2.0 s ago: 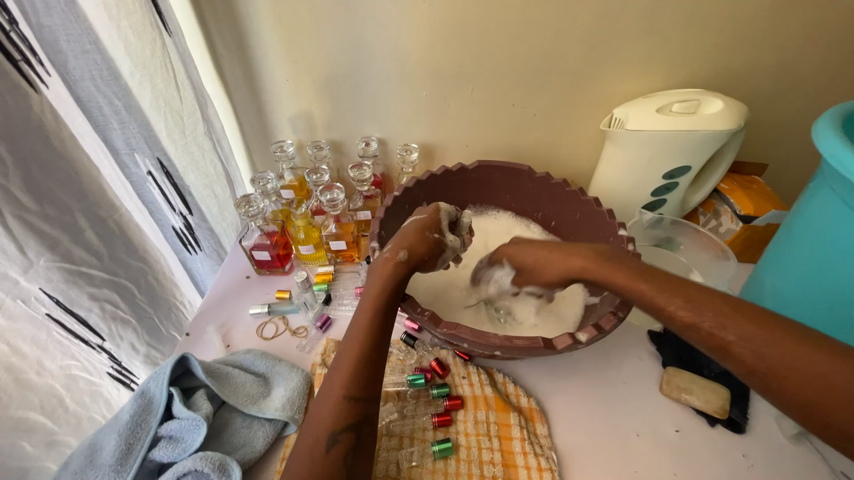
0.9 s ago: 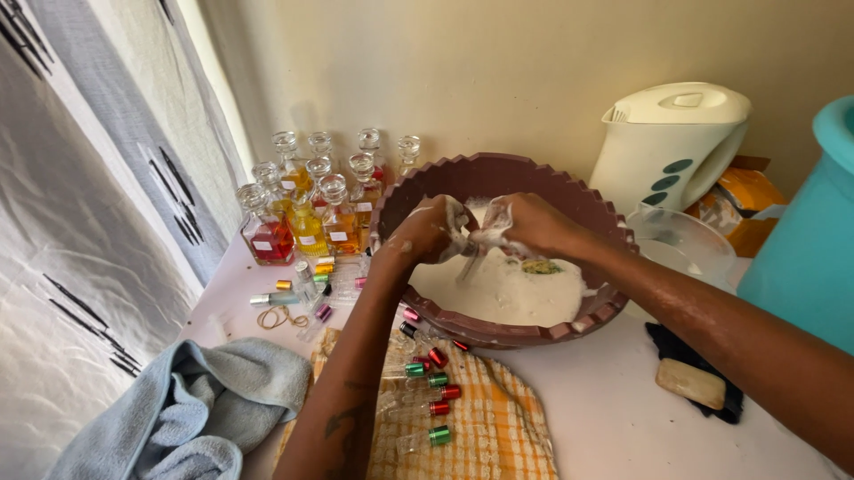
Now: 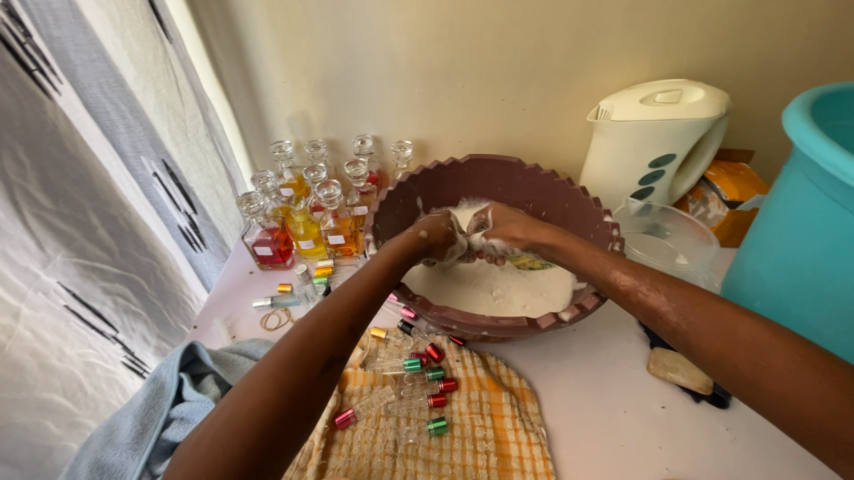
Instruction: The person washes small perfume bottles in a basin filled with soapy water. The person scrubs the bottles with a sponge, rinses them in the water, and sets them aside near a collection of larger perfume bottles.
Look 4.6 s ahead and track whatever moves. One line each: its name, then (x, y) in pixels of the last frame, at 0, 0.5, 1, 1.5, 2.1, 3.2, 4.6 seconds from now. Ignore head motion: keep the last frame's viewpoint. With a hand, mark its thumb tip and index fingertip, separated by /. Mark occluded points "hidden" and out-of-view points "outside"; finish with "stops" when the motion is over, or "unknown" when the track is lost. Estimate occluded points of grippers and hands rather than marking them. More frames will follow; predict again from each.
clear plastic syringe: (468, 241) (474, 244) (485, 243) (499, 239) (495, 221) (497, 253) (513, 220)
left hand: (441, 250)/(435, 252) (457, 256)/(464, 267) (461, 257)/(461, 267) (482, 273)/(479, 260) (473, 241)/(461, 237) (466, 281)/(462, 274) (479, 246)/(454, 269)
right hand: (472, 254)/(464, 241) (480, 241)/(477, 240) (491, 226)/(491, 225) (508, 221)/(512, 219) (534, 215)/(514, 207) (527, 228)/(488, 242) (544, 152)/(513, 206)

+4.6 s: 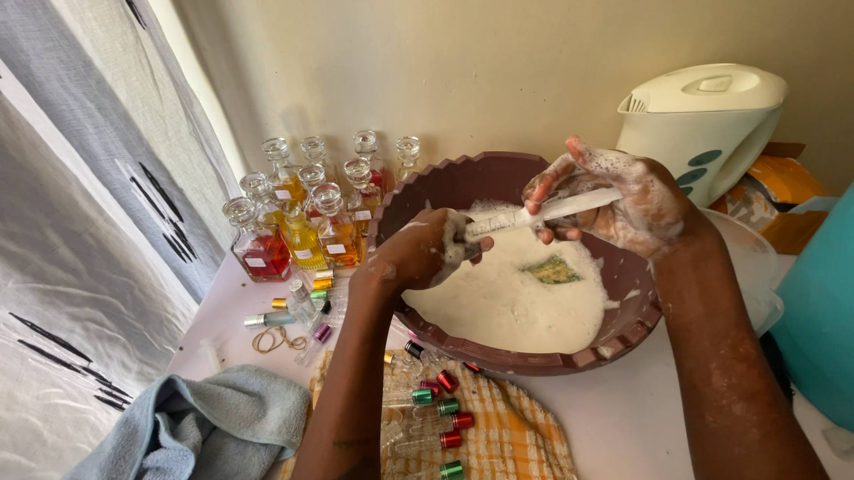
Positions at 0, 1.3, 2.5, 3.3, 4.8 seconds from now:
clear plastic syringe: (534, 213) (530, 211) (516, 213) (509, 222) (469, 271)
left hand: (496, 241)/(468, 265) (482, 255)/(467, 265) (495, 239)/(473, 254) (501, 246)/(478, 261) (470, 243)/(470, 242)
right hand: (572, 139)/(536, 199) (552, 139)/(532, 189) (514, 140)/(528, 195) (531, 195)/(517, 181) (490, 264)/(481, 258)

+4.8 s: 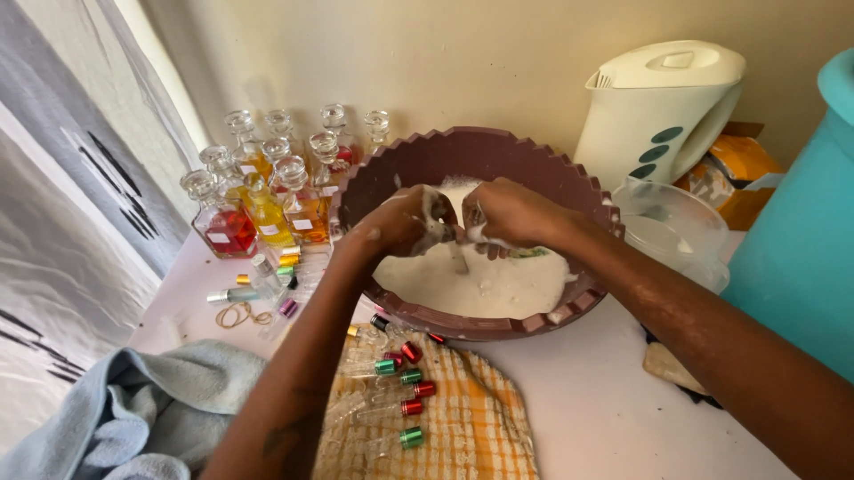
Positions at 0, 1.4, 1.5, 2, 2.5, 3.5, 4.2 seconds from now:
clear plastic syringe: (456, 253) hidden hidden (451, 244) (451, 232) (468, 229) (492, 216)
left hand: (458, 226)/(458, 225) (420, 181)/(432, 194) (425, 190)/(439, 202) (442, 250)/(450, 251) (456, 234)/(454, 247) (439, 237)/(443, 258) (482, 239)/(469, 248)
right hand: (477, 247)/(469, 241) (483, 240)/(474, 222) (485, 241)/(470, 227) (478, 242)/(457, 218) (472, 231)/(455, 213) (479, 222)/(466, 219) (501, 194)/(500, 188)

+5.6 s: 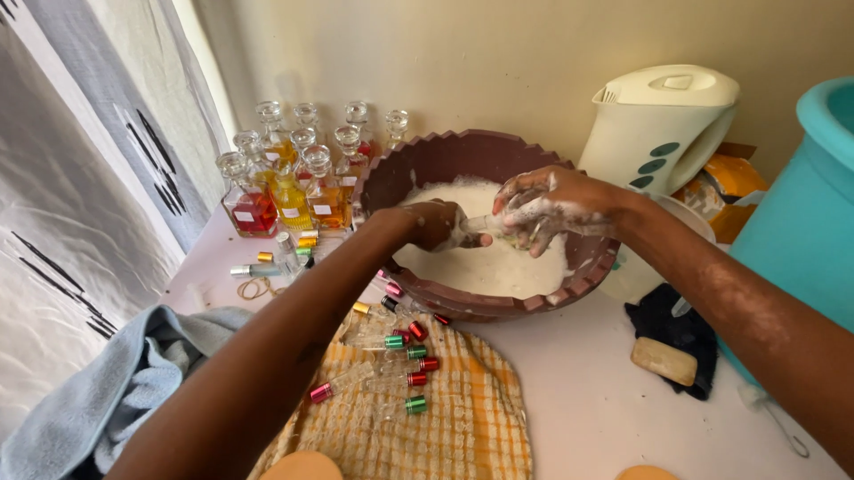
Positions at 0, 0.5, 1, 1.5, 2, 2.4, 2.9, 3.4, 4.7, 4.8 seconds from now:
clear plastic syringe: (484, 223) (490, 216) (493, 223) (488, 221) (482, 223) (487, 213) (494, 211) (492, 212) (493, 200) (496, 200)
left hand: (485, 239)/(459, 240) (472, 245)/(454, 245) (474, 247)/(464, 245) (473, 246)/(465, 246) (468, 245)/(461, 243) (487, 239)/(468, 227) (485, 230)/(476, 217) (469, 222)/(471, 207) (463, 207)/(461, 200) (465, 208)/(463, 201)
right hand: (506, 222)/(496, 208) (530, 229)/(515, 216) (522, 235)/(514, 216) (518, 212)/(512, 200) (522, 219)/(502, 202) (537, 222)/(507, 200) (500, 217)/(526, 212) (509, 218)/(503, 195) (508, 214)/(516, 193) (515, 215)/(519, 193)

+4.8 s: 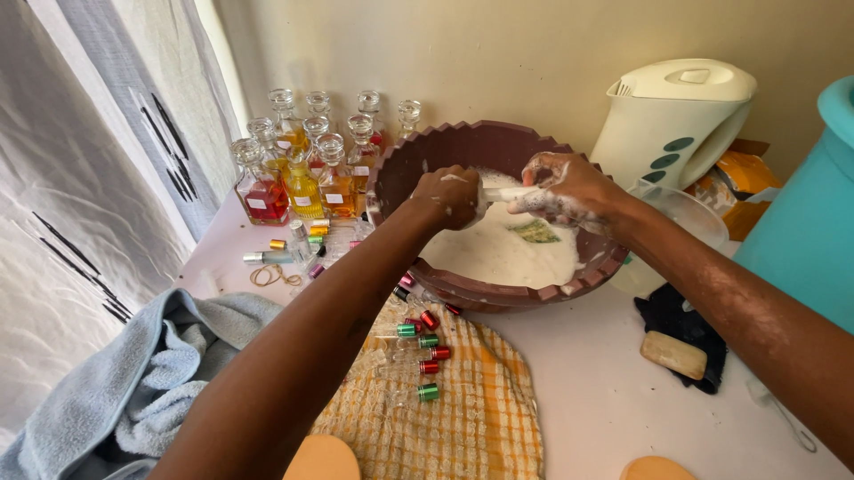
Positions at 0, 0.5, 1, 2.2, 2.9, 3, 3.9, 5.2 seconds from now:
yellow-green sponge: (534, 232) (534, 232) (534, 232) (534, 232) (534, 232) (534, 232) (534, 232) (479, 145)
left hand: (472, 201)/(470, 195) (470, 201)/(469, 197) (475, 200)/(471, 199) (477, 202)/(475, 199) (472, 200)/(471, 201) (467, 196)/(466, 197) (479, 184)/(480, 187) (472, 160)/(483, 168)
right hand: (524, 209)/(528, 187) (523, 211)/(517, 213) (525, 208)/(502, 186) (515, 212)/(499, 209) (509, 207)/(505, 191) (502, 222)/(494, 196) (525, 135)/(533, 199) (485, 173)/(479, 162)

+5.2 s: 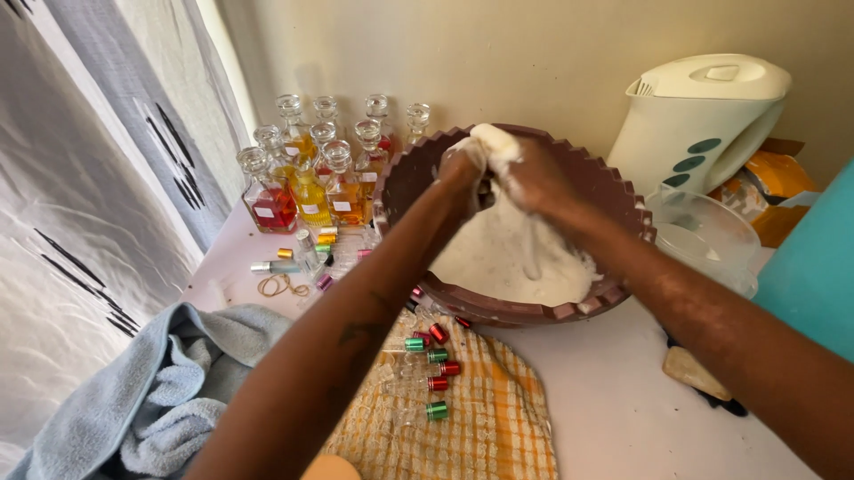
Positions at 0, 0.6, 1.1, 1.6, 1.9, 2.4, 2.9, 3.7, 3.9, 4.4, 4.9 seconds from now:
clear plastic syringe: hidden hidden hidden hidden (514, 149) (497, 147) (480, 145) (474, 141) (472, 140) (469, 137) hidden
yellow-green sponge: (491, 141) (512, 137) (519, 126) (522, 116) (539, 117) (504, 140) (506, 180) (500, 130) (500, 149) (479, 265) (497, 144)
left hand: (484, 156)/(495, 164) (509, 139)/(500, 149) (514, 136)/(511, 139) (515, 145)/(516, 140) (505, 160)/(509, 170) (492, 169)/(510, 169) (471, 141)/(472, 185) (496, 133)/(491, 180) (507, 159)/(500, 198) (469, 137)/(483, 160) (475, 135)/(487, 181)
right hand: (497, 169)/(491, 159) (497, 129)/(492, 139) (521, 111)/(509, 122) (518, 120)/(524, 117) (527, 97)/(535, 123) (497, 119)/(495, 151) (518, 200)/(508, 176) (503, 115)/(488, 146) (507, 116)/(494, 153) (500, 252)/(486, 244) (498, 144)/(501, 151)

